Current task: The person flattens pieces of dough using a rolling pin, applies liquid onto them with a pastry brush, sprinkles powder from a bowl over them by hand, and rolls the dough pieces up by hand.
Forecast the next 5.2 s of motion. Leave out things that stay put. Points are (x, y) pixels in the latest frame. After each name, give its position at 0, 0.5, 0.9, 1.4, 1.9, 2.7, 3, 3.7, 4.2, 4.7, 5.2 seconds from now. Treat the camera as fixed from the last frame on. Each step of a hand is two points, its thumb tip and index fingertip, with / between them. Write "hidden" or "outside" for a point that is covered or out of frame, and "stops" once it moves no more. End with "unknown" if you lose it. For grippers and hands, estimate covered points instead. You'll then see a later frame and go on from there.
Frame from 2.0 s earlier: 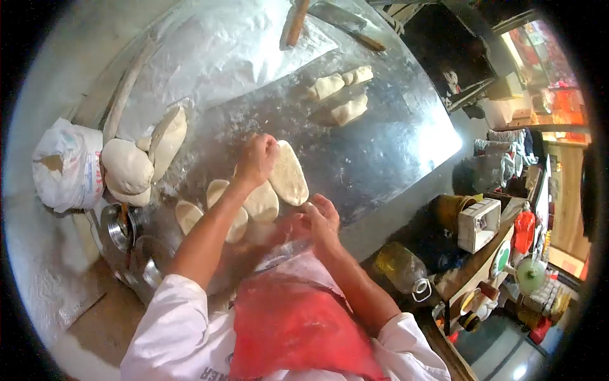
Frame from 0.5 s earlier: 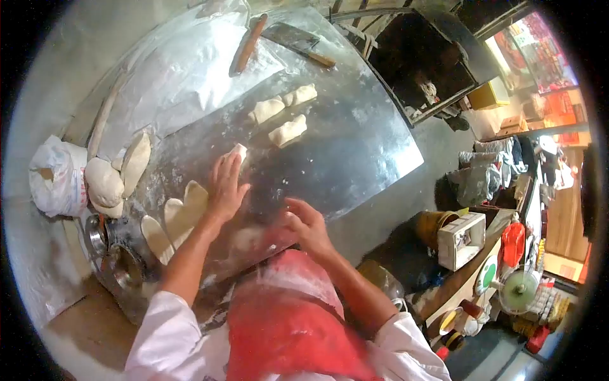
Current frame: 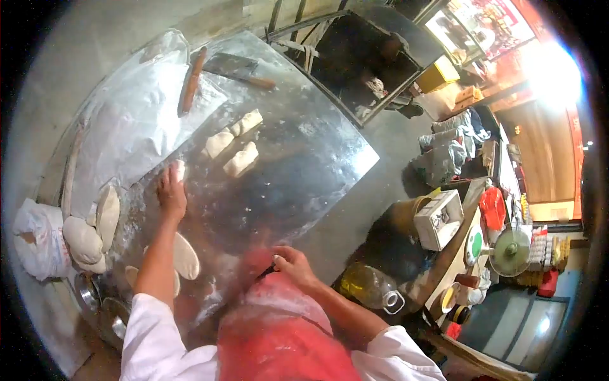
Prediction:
dough piece: (185, 255) (175, 256) (178, 256) (194, 266) (206, 281) (191, 208) (185, 211) stops
dough piece: (174, 282) (174, 282) (174, 282) (174, 282) (174, 282) (174, 282) (161, 272) (171, 278) (169, 280) (152, 258) (176, 272)
left hand: (175, 176)/(170, 161) (166, 227)/(166, 221) (169, 240)/(165, 235) (198, 275)/(196, 267) (209, 292)/(201, 273) (188, 214)/(177, 194) (147, 238)/(144, 228) (162, 279)/(159, 269) (164, 277)/(159, 265) (165, 275)/(156, 264) (188, 289)/(178, 272)
right hand: (275, 257)/(272, 251) (204, 273)/(210, 262) (195, 273)/(200, 270) (204, 280)/(208, 279) (211, 282)/(209, 281) (221, 296)/(222, 291) (183, 294)/(188, 287) (176, 295)/(181, 296) (200, 299)/(200, 298) (228, 300)/(228, 297) (237, 296)/(238, 293)

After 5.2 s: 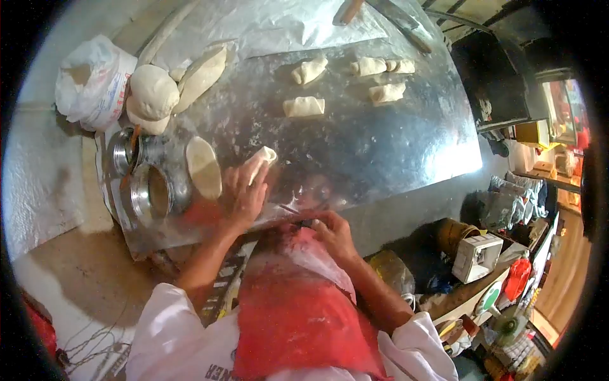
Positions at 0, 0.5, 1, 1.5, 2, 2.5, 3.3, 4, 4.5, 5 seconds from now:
dough piece: (309, 70) (309, 70) (309, 70) (309, 70) (309, 70) (309, 70) (309, 70) (313, 66) (241, 75) (241, 75)
dough piece: (261, 163) (247, 98) (258, 98) stops
dough piece: (204, 167) (204, 167) (204, 167) (200, 169) (236, 157) (259, 176) (229, 139) (221, 140) stops
rolled dough piece: (369, 66) (369, 66) (369, 66) (369, 66) (369, 66) (369, 66) (369, 66) (369, 66) (369, 66) (275, 92)
rolled dough piece: (401, 67) (401, 67) (401, 67) (401, 67) (401, 67) (401, 67) (401, 67) (401, 67) (401, 67) (368, 59)
left hand: (263, 188)/(268, 163) (242, 120)/(239, 96) (244, 112)/(249, 96) (199, 155)/(199, 148) (224, 146)/(225, 139) (250, 166)/(245, 145) (233, 148)/(225, 116) (308, 79)/(301, 50) (333, 77)/(329, 52) (274, 105)/(272, 94)
right hand: (315, 220)/(314, 217) (312, 212)/(311, 208) (253, 202)/(254, 200) (210, 193)/(214, 194) (255, 177)/(255, 180) (270, 190)/(270, 189) (272, 195)/(275, 185) (383, 146)/(379, 142) (402, 73)/(400, 54) (374, 67)/(363, 55)

